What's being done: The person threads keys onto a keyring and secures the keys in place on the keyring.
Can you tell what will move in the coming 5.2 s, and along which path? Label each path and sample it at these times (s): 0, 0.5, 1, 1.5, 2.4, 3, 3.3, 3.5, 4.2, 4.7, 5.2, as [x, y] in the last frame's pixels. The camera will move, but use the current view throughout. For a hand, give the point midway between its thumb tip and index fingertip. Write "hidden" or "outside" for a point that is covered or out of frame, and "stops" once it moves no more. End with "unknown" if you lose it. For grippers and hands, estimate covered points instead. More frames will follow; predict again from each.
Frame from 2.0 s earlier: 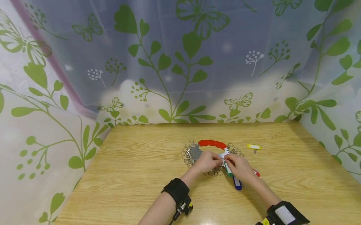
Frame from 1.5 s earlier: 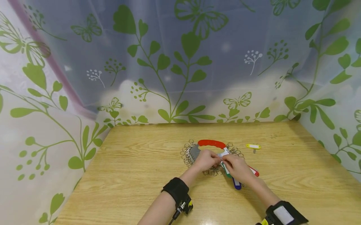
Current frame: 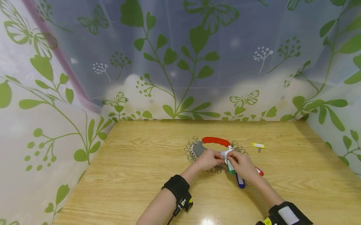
key with green tag: [230, 166] [230, 175] [230, 185] [229, 186] stops
key with yellow tag: [258, 146] [258, 146] [258, 146] [258, 146] [258, 146] [258, 146] [258, 146] [258, 146] [257, 145] [258, 148] [260, 133]
left hand: [223, 159] [222, 164] [210, 169] [208, 169] stops
right hand: [225, 155] [223, 164] [224, 174] [225, 176] [224, 178] [235, 158] [260, 136] [262, 136] [259, 144] [260, 141] [260, 125]

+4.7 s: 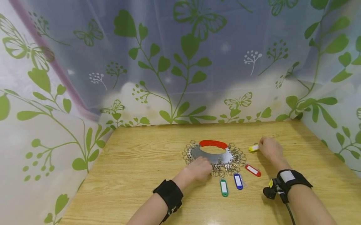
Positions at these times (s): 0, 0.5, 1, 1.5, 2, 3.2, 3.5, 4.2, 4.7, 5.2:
key with yellow tag: [254, 148] [254, 134] [238, 148] [234, 181] [232, 183] stops
left hand: [204, 172] [204, 172] [203, 172] [204, 168] [203, 165] [203, 164] [203, 163] [202, 162] [198, 160] [201, 162]
right hand: [257, 141] [254, 126] [236, 137] [220, 170] [220, 171] stops

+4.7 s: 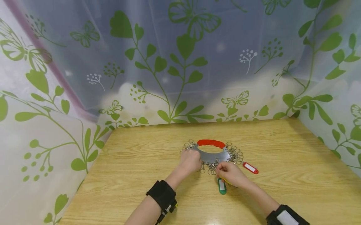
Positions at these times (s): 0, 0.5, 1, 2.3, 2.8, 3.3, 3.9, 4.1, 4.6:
key with yellow tag: [227, 181] [228, 181] [228, 181] [225, 180] [219, 175] [213, 173] stops
left hand: [196, 159] [199, 160] [199, 160] [205, 163] stops
right hand: [214, 169] [215, 170] [215, 170] [212, 169] [211, 164] [208, 161] stops

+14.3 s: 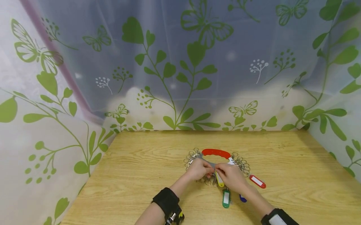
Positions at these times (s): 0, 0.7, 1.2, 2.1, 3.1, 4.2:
key with yellow tag: [219, 179] [220, 180] [220, 178] [219, 180] [210, 196] hidden
right hand: [213, 167] [214, 167] [215, 165] [214, 166] [207, 183] unknown

